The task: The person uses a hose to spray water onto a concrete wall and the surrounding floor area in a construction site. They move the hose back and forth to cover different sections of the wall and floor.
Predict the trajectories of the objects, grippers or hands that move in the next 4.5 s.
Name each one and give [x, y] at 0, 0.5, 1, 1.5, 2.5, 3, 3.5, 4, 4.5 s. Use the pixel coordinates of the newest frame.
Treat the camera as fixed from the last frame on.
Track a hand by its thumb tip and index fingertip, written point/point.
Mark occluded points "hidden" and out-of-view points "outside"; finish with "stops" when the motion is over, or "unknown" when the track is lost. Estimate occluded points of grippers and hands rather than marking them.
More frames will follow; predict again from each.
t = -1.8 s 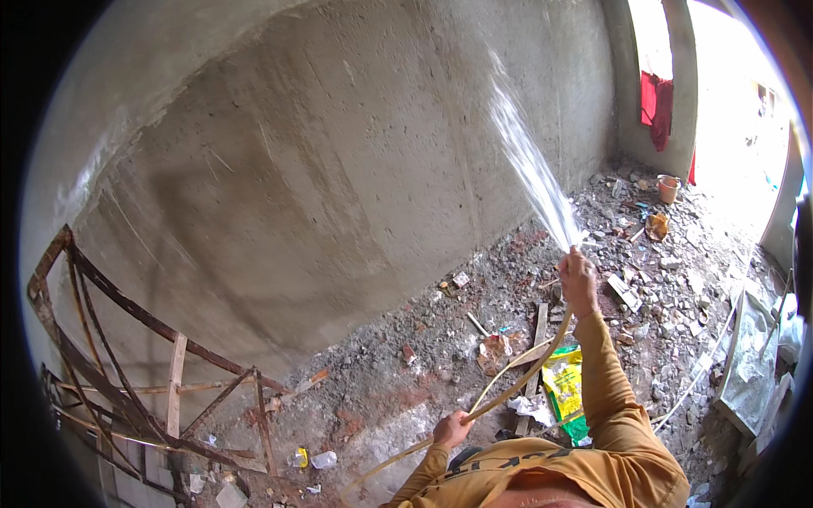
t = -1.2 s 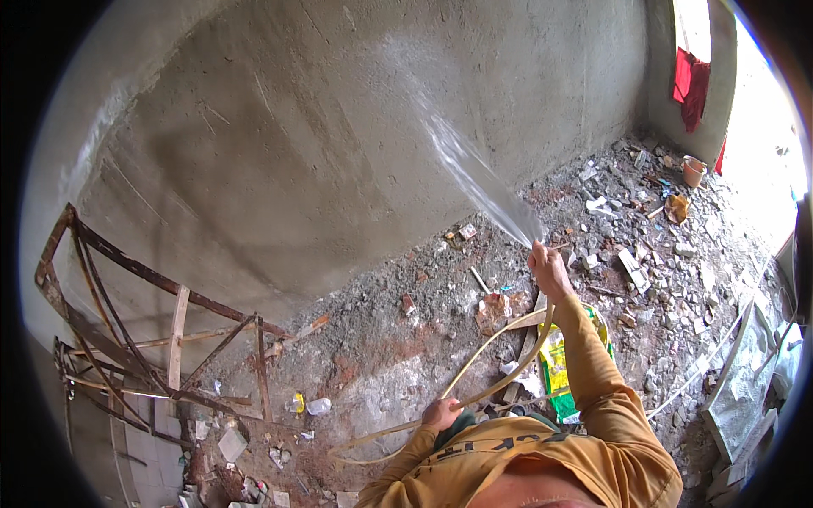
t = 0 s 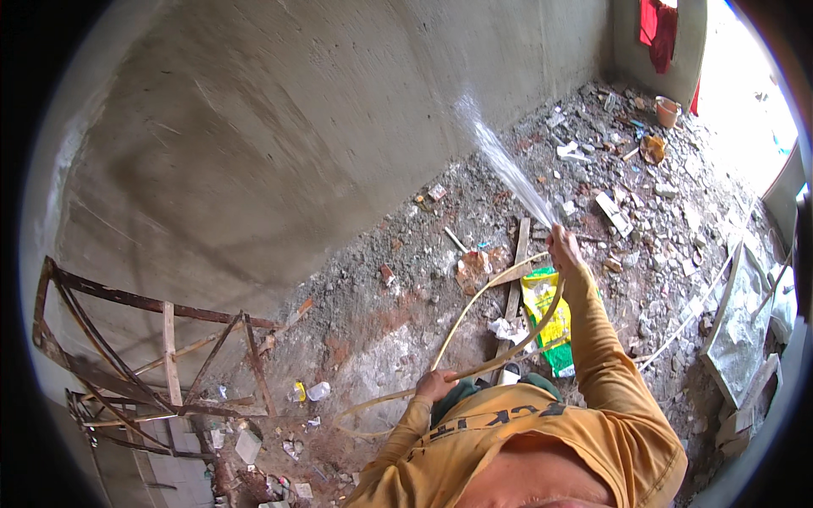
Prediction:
long yellow water hose: [518, 348] [529, 336] [502, 331] [555, 302] [591, 156] [629, 144] [660, 146] [655, 150] [647, 136]
left hand: [459, 383]/[453, 375] [460, 372]/[458, 366] [444, 363]/[441, 358] [498, 329]/[495, 323] [534, 214]/[529, 214] [577, 192]/[572, 192] [620, 193]/[614, 194] [621, 208]/[616, 209] [609, 190]/[604, 191]
right hand: [557, 225]/[550, 244] [580, 223]/[571, 239] [557, 205]/[544, 223] [621, 197]/[622, 196] [622, 68]/[615, 80] [661, 72]/[655, 80] [669, 69]/[666, 81] [646, 70]/[645, 85] [654, 67]/[651, 78]

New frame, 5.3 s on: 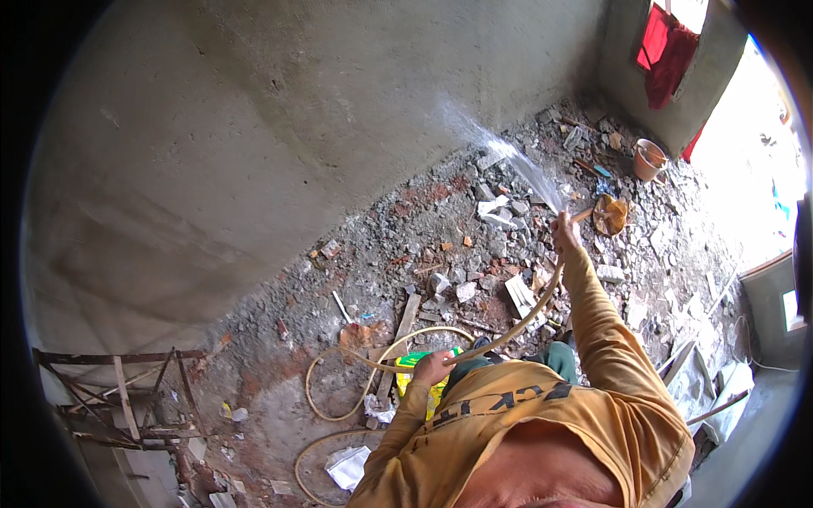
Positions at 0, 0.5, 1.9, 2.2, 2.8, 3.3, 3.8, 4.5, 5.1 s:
long yellow water hose: [518, 328] [523, 316] [655, 185] [661, 167] [657, 164] [650, 169] [634, 197] [622, 207] [628, 212]
left hand: [455, 367]/[451, 360] [452, 351]/[449, 346] [594, 235]/[583, 232] [601, 218]/[592, 215] [601, 216]/[590, 214] [600, 217]/[590, 215] [590, 249]/[579, 249] [581, 255]/[573, 252] [591, 256]/[583, 254]
right hand: [561, 212]/[554, 228] [583, 207]/[571, 222] [699, 111]/[692, 117] [702, 94]/[695, 100] [698, 90]/[690, 95] [692, 96]/[684, 99] [660, 112]/[651, 121] [656, 131]/[647, 135] [660, 141]/[652, 144]

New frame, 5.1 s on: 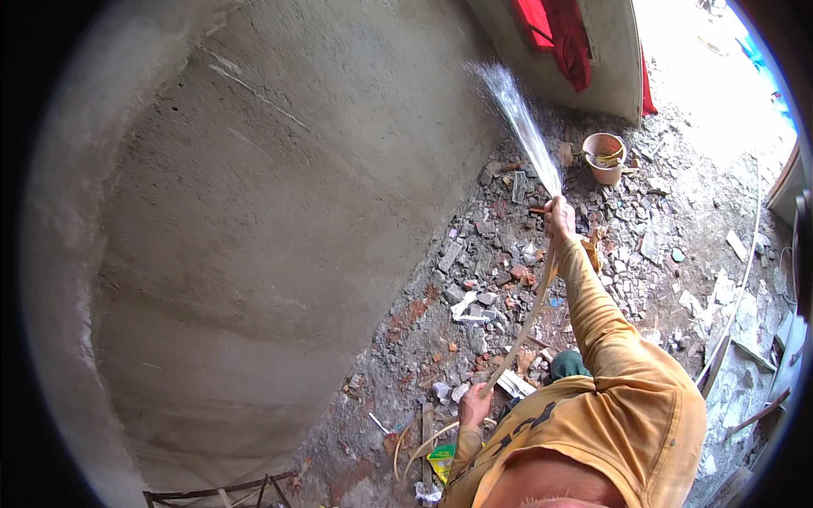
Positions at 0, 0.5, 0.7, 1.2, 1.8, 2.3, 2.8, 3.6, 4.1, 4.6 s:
long yellow water hose: [525, 331] [533, 356] [535, 349] [535, 337] [541, 337] [546, 358] [531, 343] [505, 348] [452, 389] [460, 372]
left hand: [492, 390]/[488, 387] [498, 409]/[495, 405] [501, 404]/[497, 401] [501, 395]/[496, 391] [501, 394]/[497, 391] [507, 417]/[504, 415] [503, 407]/[499, 404] [495, 404]/[491, 402] [480, 423]/[479, 421] [469, 412]/[467, 409]
right hand: [557, 199]/[546, 211] [552, 231]/[546, 247] [560, 218]/[553, 234] [550, 198]/[543, 218] [561, 207]/[555, 221] [549, 238]/[545, 254] [528, 205]/[525, 226] [477, 221]/[474, 251] [346, 319]/[364, 336] [406, 251]/[408, 277]

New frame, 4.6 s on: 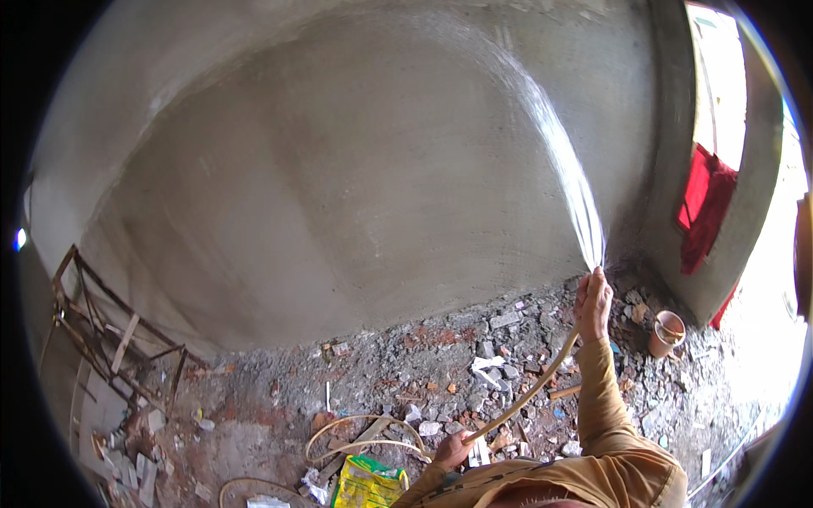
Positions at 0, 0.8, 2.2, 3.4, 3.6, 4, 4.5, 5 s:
long yellow water hose: [530, 394] [579, 375] [586, 391] [569, 425] [576, 417] [578, 416] [566, 427] [560, 439]
left hand: [475, 440]/[472, 438] [516, 419]/[511, 415] [523, 428]/[518, 424] [508, 458]/[504, 454] [511, 451]/[507, 447] [514, 447]/[509, 443] [507, 455]/[503, 451] [499, 474]/[495, 470]
right hand: [601, 270]/[584, 289] [660, 268]/[646, 282] [662, 303]/[651, 309] [637, 340]/[625, 348] [651, 333]/[638, 340] [652, 340]/[640, 345] [637, 349]/[623, 357] [624, 345]/[612, 356]

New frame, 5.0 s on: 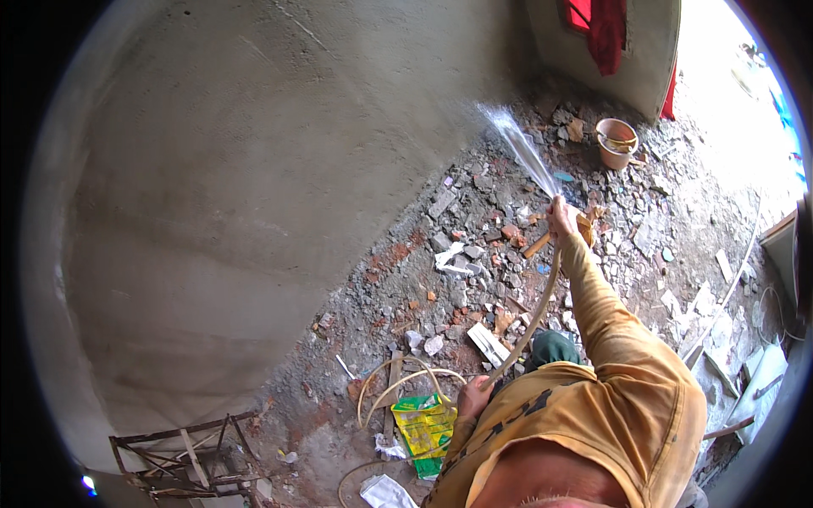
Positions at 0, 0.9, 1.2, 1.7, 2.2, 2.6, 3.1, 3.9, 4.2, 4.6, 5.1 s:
long yellow water hose: [532, 328] [475, 418] [474, 434] [492, 444] [502, 468] [465, 487] [396, 507] [361, 506] [333, 505] [309, 500] [309, 499]
left hand: [493, 383]/[489, 379] [449, 464]/[448, 459] [452, 474]/[451, 469] [474, 484]/[470, 481] [483, 503]/[480, 501] outside outside outside outside outside/[343, 505] [345, 502]/[344, 497]
right hand: [558, 195]/[549, 212] [477, 311]/[474, 324] [468, 330]/[464, 341] [461, 349]/[462, 362] [463, 379]/[466, 392] [417, 417]/[423, 426] [332, 460]/[341, 463] [304, 457]/[312, 460] [262, 476]/[274, 477] [240, 475]/[249, 475] [233, 478]/[243, 477]

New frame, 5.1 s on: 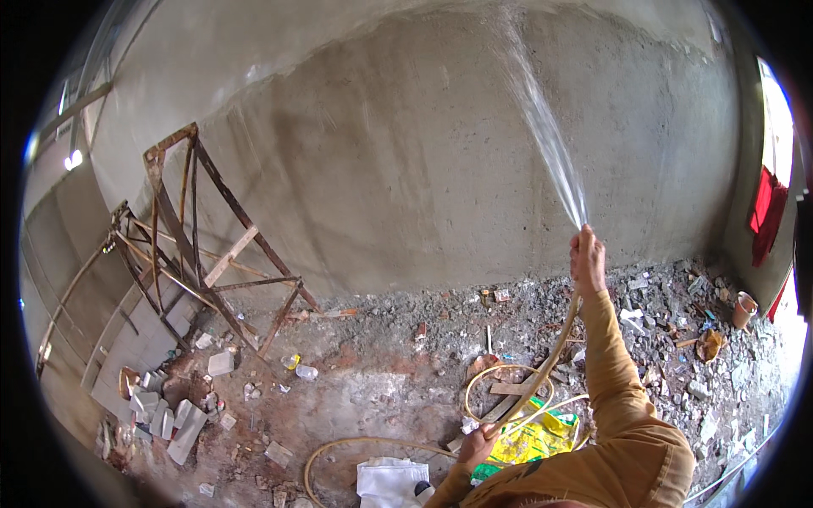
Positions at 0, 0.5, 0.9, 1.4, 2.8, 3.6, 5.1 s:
long yellow water hose: [545, 370] [439, 376] [385, 373] [372, 393] [435, 408] [477, 434] [358, 446]
left hand: [499, 432]/[495, 428] [428, 433]/[428, 433] [391, 431]/[393, 433] [380, 443]/[382, 445] [412, 458]/[412, 458] [428, 478]/[428, 476] [340, 491]/[343, 488]
right hand: [588, 227]/[575, 247] [432, 232]/[431, 255] [358, 243]/[362, 264] [339, 271]/[347, 286] [444, 277]/[440, 300] [524, 320]/[512, 337] [351, 348]/[354, 362]

